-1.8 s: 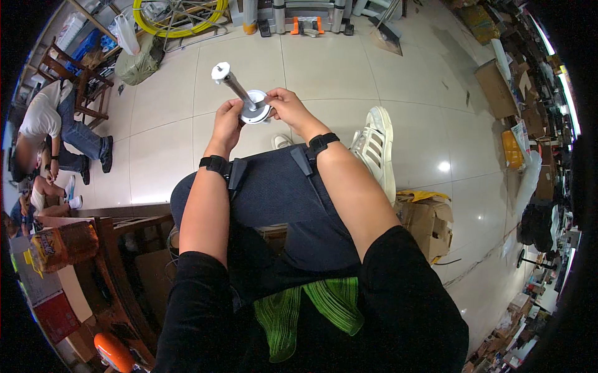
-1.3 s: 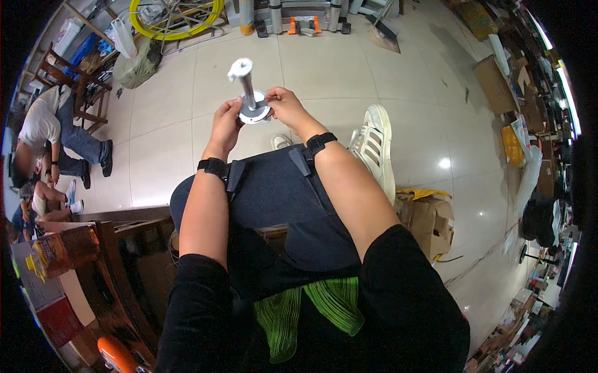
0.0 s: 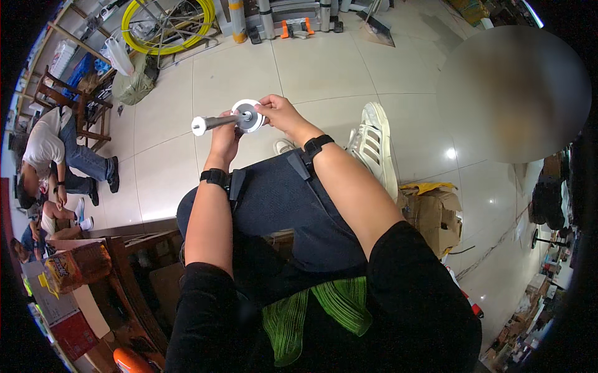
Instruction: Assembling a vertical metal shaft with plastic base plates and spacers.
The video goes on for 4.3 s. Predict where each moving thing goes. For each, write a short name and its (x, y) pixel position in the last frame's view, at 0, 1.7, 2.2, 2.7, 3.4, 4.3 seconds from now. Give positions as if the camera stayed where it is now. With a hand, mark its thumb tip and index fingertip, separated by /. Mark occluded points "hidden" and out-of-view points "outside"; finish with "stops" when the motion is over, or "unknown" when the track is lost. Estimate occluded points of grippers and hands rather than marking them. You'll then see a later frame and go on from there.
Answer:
metal shaft assembly with white round base plates: (243, 117) (244, 125) (247, 118) (242, 119) (259, 111) (252, 115)
left hand: (235, 111)/(239, 111) (237, 131)/(240, 127) (238, 118)/(238, 118) (238, 120)/(239, 117) (248, 110)/(249, 112) (242, 112)/(244, 111)
right hand: (257, 108)/(258, 107) (257, 121)/(258, 116) (257, 117)/(260, 110) (252, 116)/(255, 109) (266, 107)/(268, 105) (262, 113)/(262, 111)

